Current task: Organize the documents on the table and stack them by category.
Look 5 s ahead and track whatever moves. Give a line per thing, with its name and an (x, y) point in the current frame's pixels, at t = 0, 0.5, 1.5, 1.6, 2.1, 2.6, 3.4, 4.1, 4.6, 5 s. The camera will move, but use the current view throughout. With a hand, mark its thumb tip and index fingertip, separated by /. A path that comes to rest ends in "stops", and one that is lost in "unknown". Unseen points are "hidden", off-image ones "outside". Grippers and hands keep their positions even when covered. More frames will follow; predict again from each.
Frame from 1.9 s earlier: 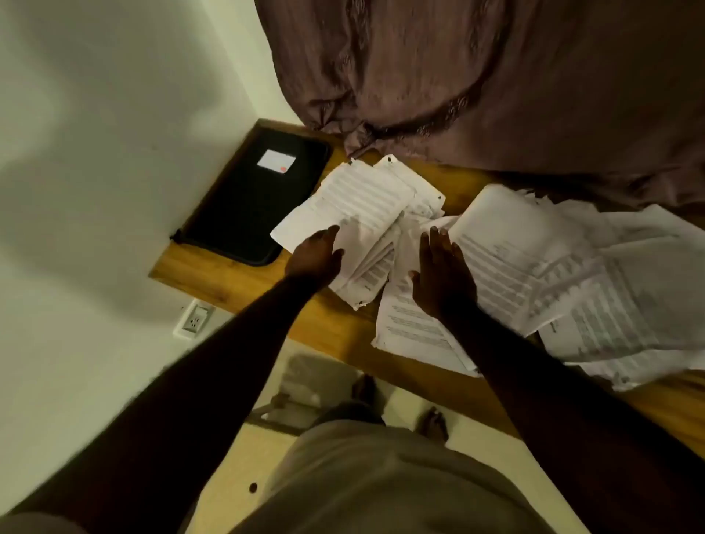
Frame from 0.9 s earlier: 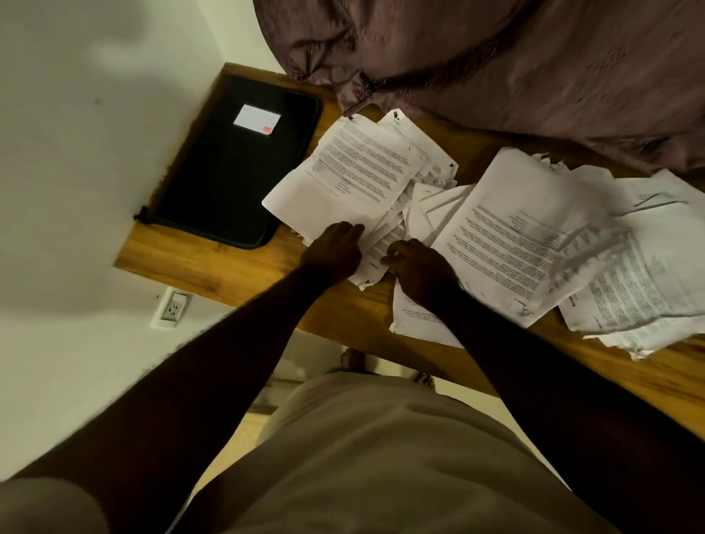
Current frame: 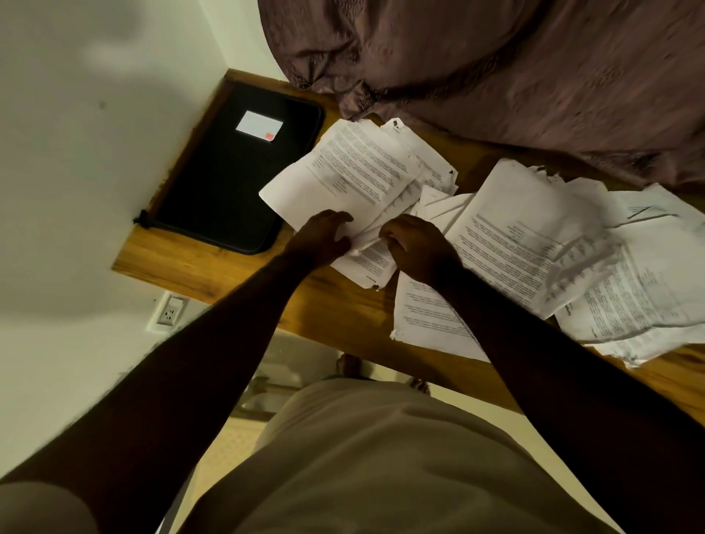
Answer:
printed audit report title page: (386, 226) (383, 207) (435, 200) (432, 202) (444, 217) (487, 256) (484, 269) (483, 267) (505, 257) (576, 226)
printed report pages with torn corners: hidden hidden hidden hidden hidden hidden hidden (423, 202) (483, 179) (551, 95)
printed page with table and torn corner: (339, 184) (339, 184) (339, 184) (339, 184) (339, 184) (339, 184) (339, 184) (360, 221) (349, 208) (349, 208)
left hand: (349, 240)/(348, 217) (350, 210)/(362, 186) (418, 166)/(410, 155) (411, 172)/(405, 160) (413, 191)/(411, 185) (393, 250)/(391, 243) (387, 274)/(399, 272) (442, 208)/(440, 209) (504, 122)/(489, 121) outside
right hand: (387, 239)/(385, 236) (394, 200)/(400, 198) (526, 154)/(471, 151) (535, 172)/(478, 172) (489, 213)/(490, 199) (531, 248)/(535, 236) (528, 251)/(527, 243) (527, 248)/(526, 241) (553, 244)/(551, 238) (634, 236)/(629, 234)

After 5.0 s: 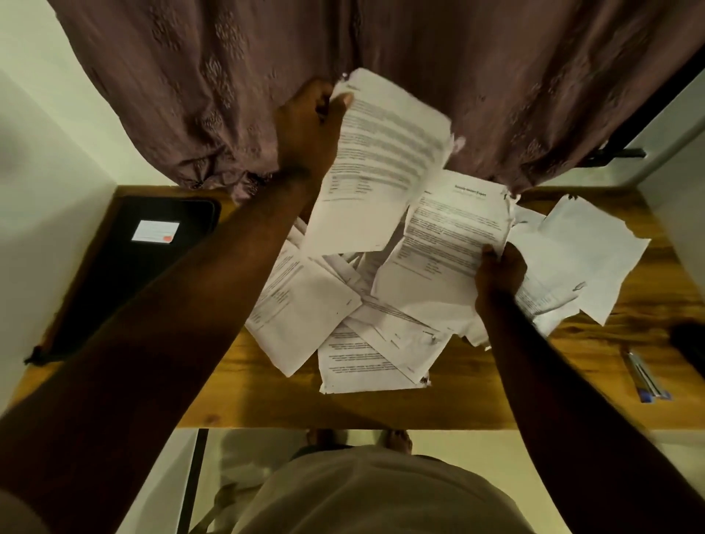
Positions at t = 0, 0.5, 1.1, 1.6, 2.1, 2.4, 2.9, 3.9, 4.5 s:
printed audit report title page: (449, 249) (504, 254) (408, 295) (363, 314) (367, 259) (387, 248) (459, 274) (435, 280) (425, 278)
printed report pages with torn corners: (374, 165) (359, 250) (338, 307) hidden hidden hidden hidden hidden hidden
printed page with table and torn corner: (295, 299) (295, 299) (295, 299) (295, 299) (295, 299) (295, 299) (295, 299) (297, 283) (275, 285)
left hand: (349, 90)/(341, 103) (312, 180)/(307, 193) (306, 257)/(312, 256) (318, 266)/(318, 266) (329, 226)/(331, 211) (359, 245)/(359, 233) (425, 268)/(418, 266) (267, 290)/(234, 284) (323, 297)/(331, 264)
right hand: (489, 247)/(487, 246) (545, 256)/(540, 254) (440, 274)/(438, 272) (389, 288)/(388, 280) (396, 269)/(398, 256) (414, 256)/(415, 240) (487, 281)/(491, 271) (457, 275)/(461, 262) (445, 277)/(459, 259)

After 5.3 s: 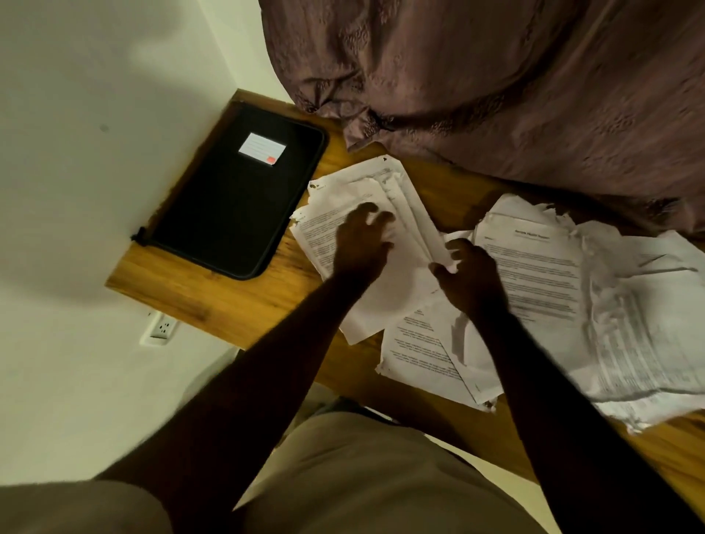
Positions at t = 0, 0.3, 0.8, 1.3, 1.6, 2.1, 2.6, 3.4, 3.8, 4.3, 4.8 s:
printed page with table and torn corner: (363, 259) (359, 256) (366, 254) (318, 283) (317, 283) (320, 287) (326, 278) (310, 261) stops
printed report pages with table and ragged top: hidden hidden (412, 226) (391, 248) (391, 243) (393, 241) (539, 216) (533, 303) (519, 286) (397, 274) (340, 303)
printed page with two punched corners: (380, 176) (380, 176) (380, 176) (380, 176) (380, 176) (380, 176) (380, 176) (380, 176) (380, 176) (380, 176) (381, 196)
left hand: (392, 245)/(388, 216) (314, 249)/(284, 240) (313, 231)/(312, 227) (269, 246)/(268, 247) (261, 249)/(263, 251) (266, 251)/(266, 248) (328, 238)/(305, 216) (502, 259)/(468, 247) (502, 257)/(490, 244) (367, 244)/(365, 232) (305, 270)/(310, 260)
right hand: (429, 264)/(445, 247) (404, 278)/(425, 253) (414, 279)/(427, 274) (402, 244)/(422, 240) (411, 242)/(418, 234) (422, 235)/(431, 230) (587, 219)/(602, 218) (577, 307)/(584, 302) (573, 270)/(601, 265) (443, 249)/(438, 237) (395, 209)/(433, 184)

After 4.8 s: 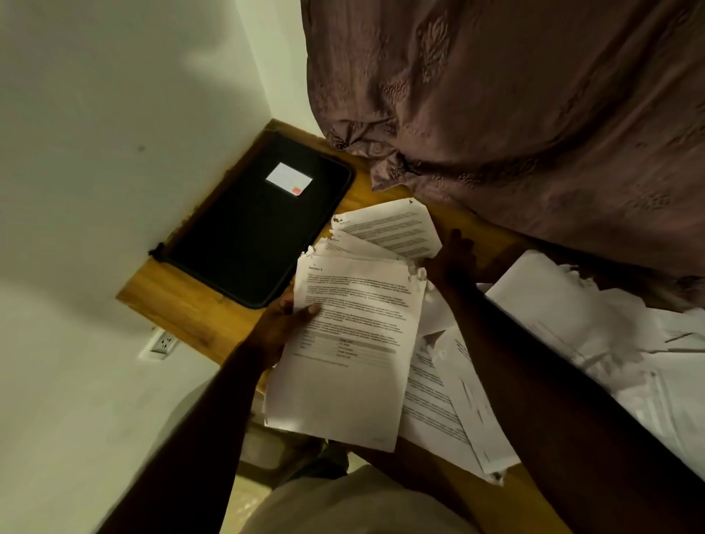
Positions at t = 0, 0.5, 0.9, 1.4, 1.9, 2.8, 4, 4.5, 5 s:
printed report pages with table and ragged top: (350, 347) (349, 324) (388, 312) (462, 320) (487, 359) (531, 297) (365, 299) (376, 298) (380, 290)
printed page with two punched corners: (402, 240) (436, 257) (531, 285) (633, 390) hidden hidden hidden hidden hidden
printed letter sheet: (540, 299) (540, 299) (540, 299) (540, 299) (540, 299) (540, 299) (521, 310) (534, 312) (556, 320)
left hand: (318, 309)/(324, 298) (315, 292)/(321, 281) (355, 279)/(364, 263) (429, 280)/(431, 264) (461, 312)/(464, 290) (502, 315)/(508, 291) (345, 302)/(347, 285) (355, 300)/(356, 283) (357, 300)/(362, 279)
right hand: (415, 254)/(455, 234) (457, 255)/(467, 248) (546, 277)/(550, 266) (562, 349)/(560, 334) (580, 370)/(548, 351) (549, 341)/(558, 325) (569, 372)/(602, 372) (572, 378)/(572, 367) (587, 384)/(583, 374)

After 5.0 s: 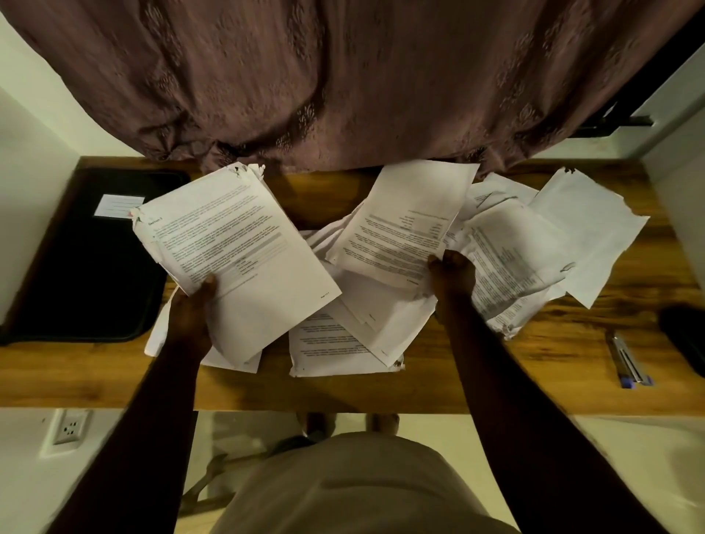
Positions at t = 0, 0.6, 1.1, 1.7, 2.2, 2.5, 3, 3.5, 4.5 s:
printed report pages with table and ragged top: (237, 261) (244, 258) (249, 252) (258, 245) (273, 248) (280, 245) (288, 245) (275, 239) (256, 224)
printed letter sheet: (405, 226) (354, 240) (334, 227) (294, 314) stops
creased printed page: hidden (420, 233) (420, 233) (395, 243) (450, 255) (483, 260) (442, 266) (446, 251) (342, 250)
worn printed report sheets: hidden hidden hidden hidden (380, 319) (380, 319) (380, 319) (380, 319) (404, 281)
left hand: (216, 278)/(216, 259) (224, 273)/(222, 255) (226, 264)/(225, 245) (236, 253)/(237, 240) (249, 255)/(248, 240) (255, 255)/(257, 241) (265, 255)/(268, 239) (253, 247)/(258, 229) (236, 237)/(239, 214)
right hand: (432, 258)/(429, 254) (406, 255)/(413, 262) (345, 267)/(363, 240) (430, 251)/(465, 242) (509, 254)/(505, 248) (548, 267)/(535, 265) (480, 274)/(479, 273) (477, 255)/(512, 248) (391, 245)/(410, 241)

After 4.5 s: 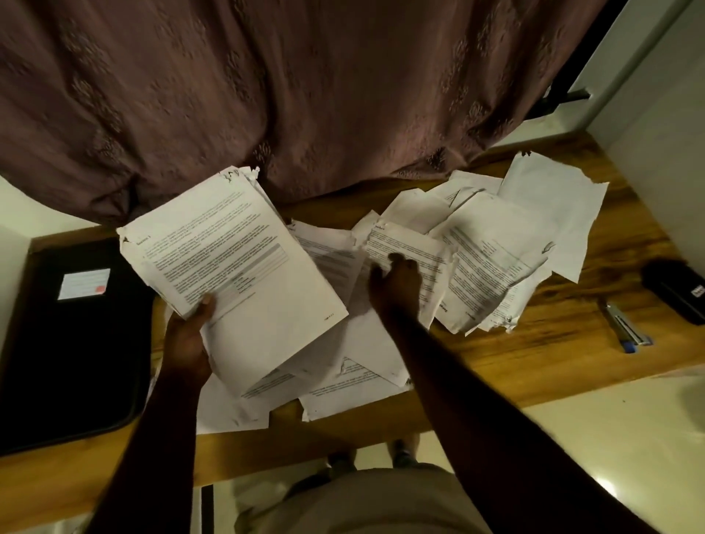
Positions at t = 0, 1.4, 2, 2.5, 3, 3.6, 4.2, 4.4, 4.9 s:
printed page with table and torn corner: (220, 410) (220, 410) (220, 410) (220, 410) (197, 370) (141, 345) (20, 370) hidden hidden
printed report pages with table and ragged top: (235, 277) (335, 257) (331, 272) (336, 300) (306, 296) (289, 294) (183, 270) (197, 279) (258, 283)
worn printed report sheets: (397, 297) (417, 254) (381, 228) hidden hidden hidden hidden hidden hidden
left hand: (216, 296)/(215, 271) (294, 267)/(292, 246) (299, 287)/(254, 260) (279, 295)/(277, 303) (192, 322)/(145, 311) (106, 302)/(106, 301) (45, 257)/(64, 248) (75, 249)/(120, 243) (218, 284)/(211, 257)
right hand: (375, 265)/(393, 256) (400, 212)/(395, 211) (364, 256)/(358, 234) (352, 287)/(351, 268) (320, 284)/(332, 267) (316, 290)/(313, 266) (234, 255)/(221, 225) (242, 256)/(234, 226) (290, 287)/(294, 252)

